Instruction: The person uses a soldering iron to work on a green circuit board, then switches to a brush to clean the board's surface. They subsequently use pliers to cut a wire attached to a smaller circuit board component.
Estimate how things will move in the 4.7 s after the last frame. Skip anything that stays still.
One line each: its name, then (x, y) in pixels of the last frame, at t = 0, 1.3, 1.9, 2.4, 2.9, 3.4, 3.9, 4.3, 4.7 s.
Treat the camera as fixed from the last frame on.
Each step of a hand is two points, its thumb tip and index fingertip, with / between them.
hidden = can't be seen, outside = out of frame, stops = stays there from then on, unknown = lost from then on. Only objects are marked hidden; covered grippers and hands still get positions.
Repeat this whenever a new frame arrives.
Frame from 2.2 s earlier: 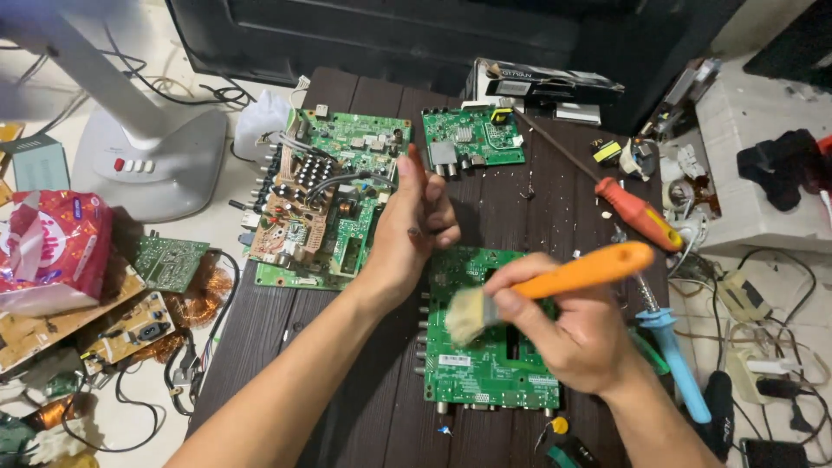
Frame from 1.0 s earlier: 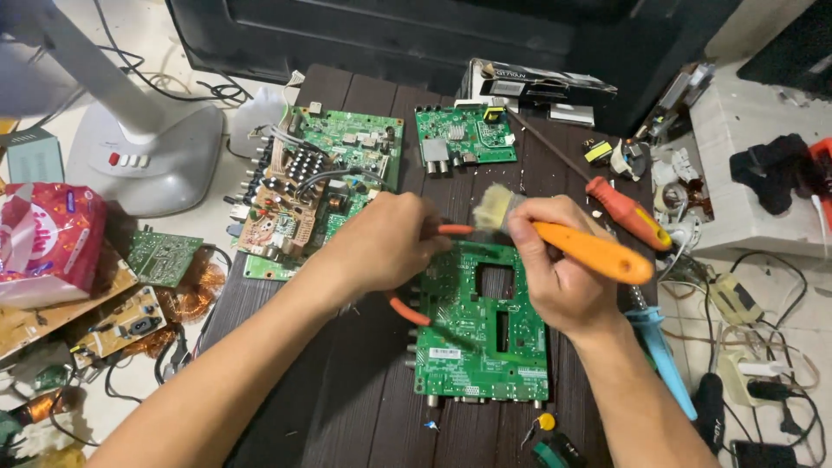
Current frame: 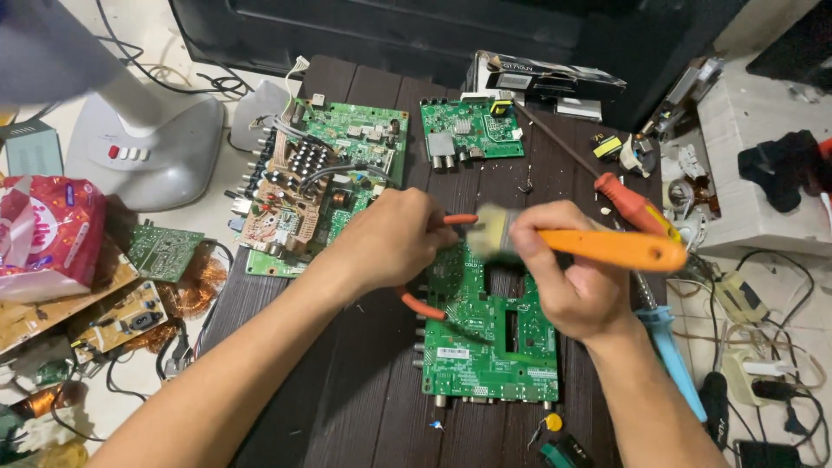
orange-handled paintbrush: (572, 243) (546, 253) (550, 235) (541, 242) (545, 244) (573, 245) (572, 232) (584, 201) (519, 192)
red-handled cutting pliers: (435, 231) (435, 234) (437, 233) (438, 233) (438, 231) (437, 233) (440, 233) (443, 236) (449, 216)
left hand: (447, 236)/(436, 241) (458, 248)/(441, 248) (457, 252)/(434, 248) (459, 252)/(435, 250) (451, 248)/(439, 237) (452, 251)/(442, 238) (453, 248)/(442, 236) (455, 246)/(444, 234) (473, 216)/(454, 219)
right hand: (517, 229)/(510, 230) (507, 265)/(505, 277) (515, 228)/(514, 225) (503, 249)/(499, 250) (491, 259)/(487, 272) (518, 243)/(507, 253) (517, 224)/(510, 223) (548, 183)/(555, 168) (527, 200)/(509, 174)

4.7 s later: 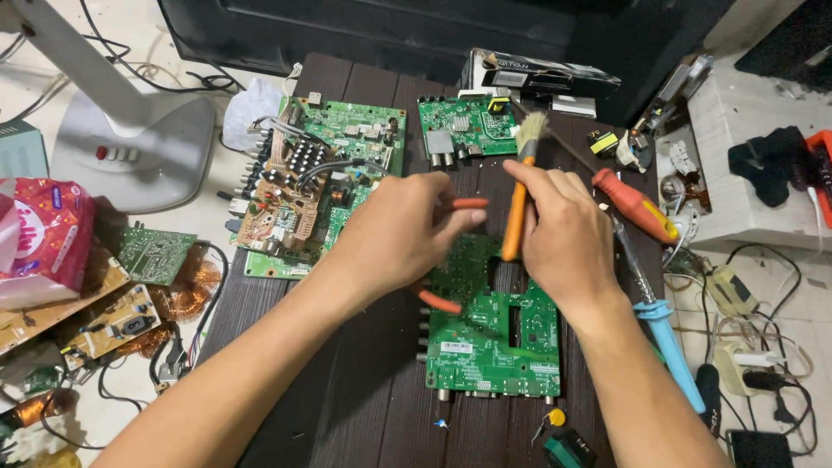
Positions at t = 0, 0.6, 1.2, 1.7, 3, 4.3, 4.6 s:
orange-handled paintbrush: (520, 189) (556, 195) stops
red-handled cutting pliers: (449, 214) (515, 203) (535, 236) (483, 278) (500, 256) (505, 259) (499, 255)
small brown circuit board with cables: (286, 195) (286, 195) (309, 186) (289, 202) (400, 157) (454, 185) (457, 202)
left hand: (473, 214)/(453, 217) (499, 210)/(518, 189) (378, 136)/(278, 98) (317, 100)/(251, 141) (368, 66)/(427, 94) (430, 170)/(438, 143) (431, 187)/(434, 155)
right hand: (526, 197)/(507, 171) (459, 253)/(534, 151) (557, 244)/(567, 251) (471, 291)/(491, 290) (501, 266)/(499, 227) (500, 261)/(505, 230) (498, 270)/(501, 243)

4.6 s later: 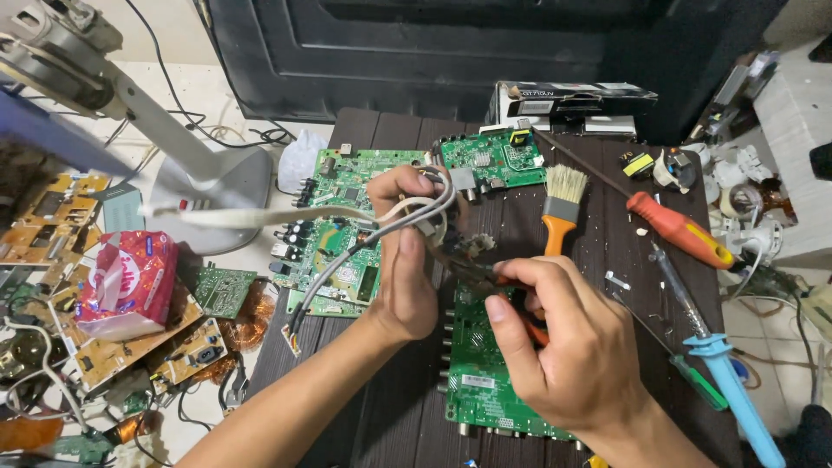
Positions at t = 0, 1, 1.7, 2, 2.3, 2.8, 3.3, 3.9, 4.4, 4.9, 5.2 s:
red-handled cutting pliers: (501, 286) (512, 292) (549, 276) (530, 292) (526, 291) (514, 281) (527, 283) (514, 286) (516, 285) (541, 272) (534, 271)
small brown circuit board with cables: (445, 241) (451, 242) (462, 246) (482, 237) (480, 238) (491, 234) (466, 253) (440, 249) (453, 259) (447, 237) (447, 238)
left hand: (413, 231)/(424, 199) (426, 252)/(455, 217) (437, 228)/(459, 200) (469, 236)/(488, 217) (466, 235)/(483, 202) (479, 222)/(489, 205) (435, 207)/(451, 189) (400, 185)/(450, 175) (435, 195)/(500, 167) (416, 168)/(481, 160) (421, 167)/(467, 156)
right hand: (499, 301)/(504, 274) (508, 300)/(512, 282) (512, 280)/(513, 254) (493, 276)/(496, 262) (496, 276)/(493, 256) (506, 268)/(505, 259) (502, 278)/(506, 263) (500, 291)/(525, 261) (504, 289)/(530, 261) (527, 278)/(543, 246) (520, 279)/(538, 246)

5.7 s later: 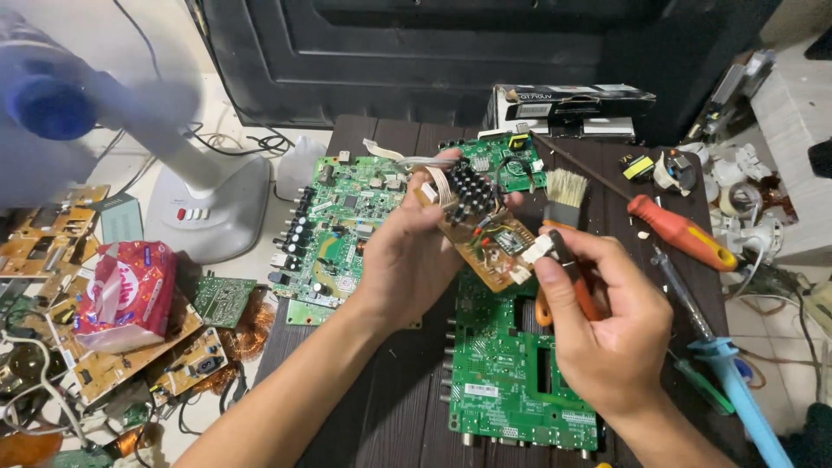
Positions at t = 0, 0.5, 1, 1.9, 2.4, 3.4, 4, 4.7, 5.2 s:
red-handled cutting pliers: (575, 276) (643, 262) (619, 275) (612, 269) (546, 265) (549, 268) (545, 262) (527, 259) (557, 274)
small brown circuit board with cables: (481, 227) (511, 246) (499, 232) (500, 219) (495, 211) (498, 217) (497, 208) (485, 190) (478, 189)
left hand: (446, 216)/(457, 160) (479, 290)/(485, 168) (476, 257)/(475, 144) (476, 268)/(449, 181) (497, 269)/(456, 182) (522, 281)/(469, 211) (516, 258)/(475, 180) (487, 232)/(439, 171) (481, 227)/(432, 174)
right hand: (547, 264)/(555, 236) (608, 248)/(599, 226) (585, 257)/(592, 233) (582, 256)/(614, 228) (540, 261)/(561, 250) (543, 269)/(558, 260) (542, 264)/(563, 260) (545, 267)/(520, 263) (510, 308)/(548, 291)

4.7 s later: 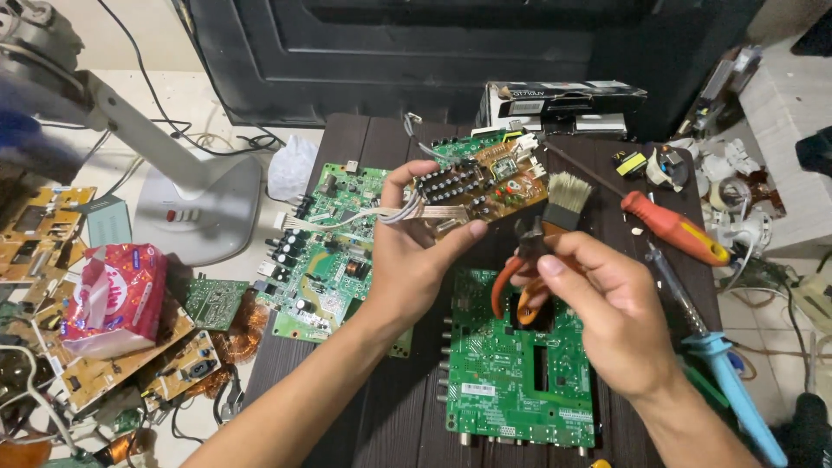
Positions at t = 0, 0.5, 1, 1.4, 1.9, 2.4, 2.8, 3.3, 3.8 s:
red-handled cutting pliers: (524, 257) (554, 273) (536, 258) (549, 248) (541, 246) (545, 247) (547, 248) (538, 254) (542, 258)
small brown circuit board with cables: (481, 189) (475, 187) (472, 184) (469, 188) (462, 194) (470, 202) (475, 198) (466, 198) (473, 203)
left hand: (484, 231)/(434, 170) (478, 226)/(428, 173) (470, 216)/(427, 168) (482, 219)/(422, 182) (481, 221)/(424, 190) (483, 221)/(433, 186) (478, 222)/(437, 180) (485, 230)/(422, 191) (490, 233)/(431, 185)
right hand: (543, 265)/(517, 261) (507, 307)/(545, 289) (549, 263)/(533, 259) (533, 291)/(561, 250) (535, 271)/(561, 232) (545, 263)/(565, 230) (552, 264)/(568, 230) (550, 260)/(556, 236) (553, 264)/(559, 244)

